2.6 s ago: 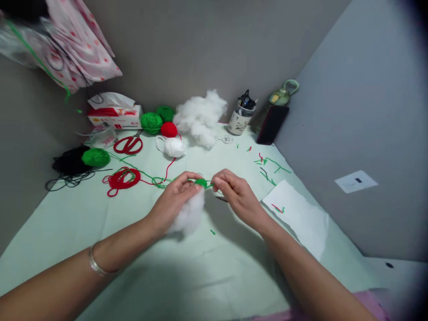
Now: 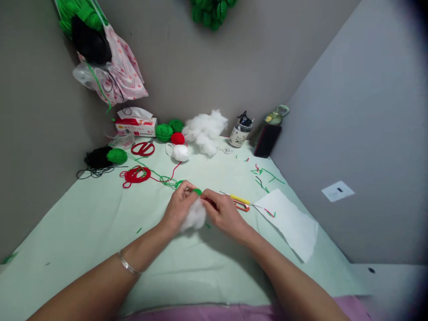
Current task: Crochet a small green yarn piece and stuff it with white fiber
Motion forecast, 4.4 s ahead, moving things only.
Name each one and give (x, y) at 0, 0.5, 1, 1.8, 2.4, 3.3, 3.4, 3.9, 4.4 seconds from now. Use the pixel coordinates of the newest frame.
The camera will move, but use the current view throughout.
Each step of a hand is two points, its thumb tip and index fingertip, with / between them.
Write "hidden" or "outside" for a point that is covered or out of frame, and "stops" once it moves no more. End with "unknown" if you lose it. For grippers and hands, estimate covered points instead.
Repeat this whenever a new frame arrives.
small tuft of white fiber: (195, 215) (208, 207) (200, 209) (193, 214) (206, 205) (204, 204) (201, 208) (195, 209) (201, 209)
left hand: (203, 193)/(195, 193) (206, 191)/(203, 188) (202, 195)/(197, 192) (200, 193)/(193, 194) (205, 195)/(202, 188) (202, 191)/(198, 194) (204, 191)/(199, 193) (201, 194)/(193, 191) (203, 191)/(199, 189)
right hand: (203, 203)/(201, 208) (207, 195)/(210, 200) (200, 196)/(207, 204) (200, 206)/(204, 207) (205, 190)/(211, 200) (205, 197)/(212, 203) (206, 198)/(210, 203) (202, 203)/(204, 207) (202, 193)/(208, 201)

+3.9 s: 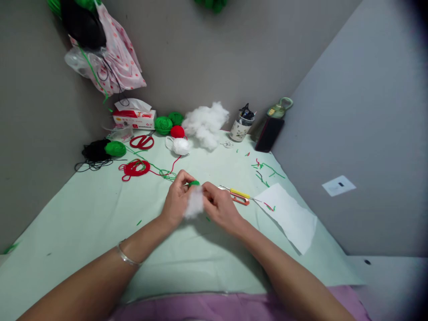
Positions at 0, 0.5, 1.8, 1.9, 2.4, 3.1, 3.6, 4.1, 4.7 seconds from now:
right hand: (202, 196)/(204, 200) (203, 186)/(208, 194) (201, 189)/(206, 198) (198, 192)/(203, 198) (201, 188)/(208, 194) (201, 185)/(206, 194) (199, 193)/(202, 198) (199, 190)/(202, 191) (204, 190)/(208, 194)

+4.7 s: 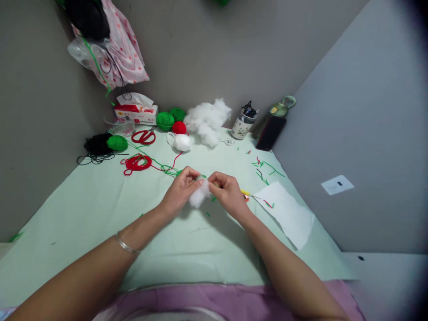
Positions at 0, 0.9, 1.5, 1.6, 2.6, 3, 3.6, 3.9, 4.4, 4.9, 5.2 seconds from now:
right hand: (205, 185)/(209, 189) (205, 184)/(209, 189) (206, 184)/(209, 190) (204, 186)/(206, 193) (206, 181)/(210, 189) (201, 187)/(203, 195) (208, 181)/(208, 174) (203, 184)/(205, 187) (207, 182)/(211, 188) (201, 188)/(203, 195) (204, 184)/(207, 191)

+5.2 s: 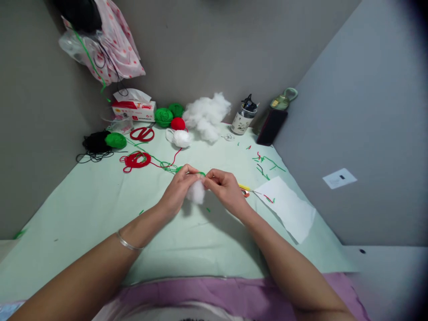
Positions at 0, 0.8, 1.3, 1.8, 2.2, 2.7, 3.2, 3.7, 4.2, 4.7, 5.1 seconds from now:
small green crochet piece: (201, 174) (200, 173) (196, 171) (201, 173) (198, 174) (203, 168) (197, 172) (200, 171) (196, 171) (183, 162) (194, 169)
small tuft of white fiber: (197, 192) (204, 190) (199, 189) (205, 191) (197, 193) (209, 184) (198, 190) (203, 190) (194, 191) (184, 183) (193, 193)
yellow crochet hook: (243, 187) (243, 187) (243, 187) (243, 187) (243, 187) (243, 187) (243, 187) (243, 187) (243, 187) (234, 184) (227, 182)
left hand: (202, 173)/(196, 176) (206, 176)/(200, 172) (200, 174)/(196, 172) (207, 176)/(200, 174) (202, 177)/(196, 175) (204, 174)/(203, 167) (200, 176)/(196, 174) (205, 176)/(199, 171) (198, 173)/(195, 170) (188, 164)/(183, 159) (198, 172)/(197, 167)
right hand: (203, 179)/(206, 186) (206, 177)/(207, 185) (201, 178)/(204, 186) (205, 177)/(209, 185) (202, 185)/(202, 191) (205, 174)/(210, 184) (199, 184)/(206, 192) (204, 175)/(209, 186) (197, 183)/(198, 192) (234, 180)/(228, 180) (221, 169)/(218, 174)

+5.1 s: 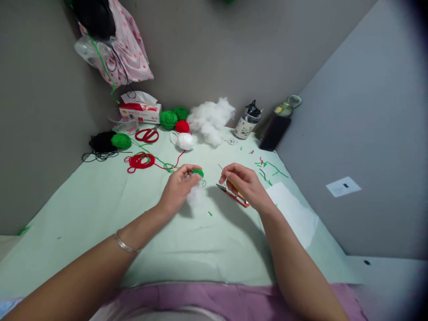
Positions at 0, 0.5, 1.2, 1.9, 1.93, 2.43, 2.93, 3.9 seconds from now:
small tuft of white fiber: (196, 196) (199, 200) (200, 201) (200, 197) (200, 197) (199, 190) (208, 194) (214, 191)
yellow crochet hook: (233, 186) (224, 199) (216, 215) (226, 206) (226, 206) (228, 187) (219, 193) hidden
left hand: (202, 176)/(201, 171) (204, 179)/(202, 174) (204, 181)/(205, 178) (203, 177)/(204, 173) (203, 176)/(203, 173) (200, 173)/(201, 169) (205, 175)/(207, 175) (209, 179)/(211, 176)
right hand: (224, 173)/(222, 178) (207, 183)/(205, 188) (203, 189)/(206, 194) (207, 189)/(204, 194) (205, 192)/(203, 198) (212, 175)/(214, 178) (204, 179)/(207, 186) unknown

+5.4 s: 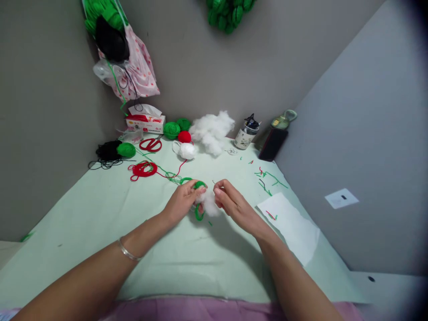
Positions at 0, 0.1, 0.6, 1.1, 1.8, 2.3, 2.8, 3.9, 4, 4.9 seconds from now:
small green crochet piece: (199, 185) (200, 186) (200, 187) (200, 186) (202, 187) (199, 189) (201, 188) (194, 177) (196, 179) (199, 183)
small tuft of white fiber: (210, 203) (209, 203) (207, 206) (203, 208) (203, 208) (199, 212) (199, 206) (195, 195) stops
yellow crochet hook: (221, 193) (219, 194) (216, 200) (218, 207) (221, 211) (222, 212) (224, 213) (222, 193) (228, 191) hidden
left hand: (209, 187)/(206, 193) (209, 187)/(206, 193) (207, 189)/(208, 190) (203, 190)/(206, 187) (203, 191)/(207, 188) (200, 192)/(199, 196) (203, 189)/(210, 183) (195, 178)/(196, 175) (196, 180)/(198, 177) (199, 184)/(198, 184)
right hand: (216, 188)/(214, 197) (217, 187)/(213, 198) (210, 190)/(209, 203) (207, 193)/(210, 205) (207, 195)/(209, 203) (202, 202)/(205, 214) (206, 196)/(203, 205) (219, 192)/(211, 197) (224, 188)/(219, 191) (222, 182)/(223, 194)

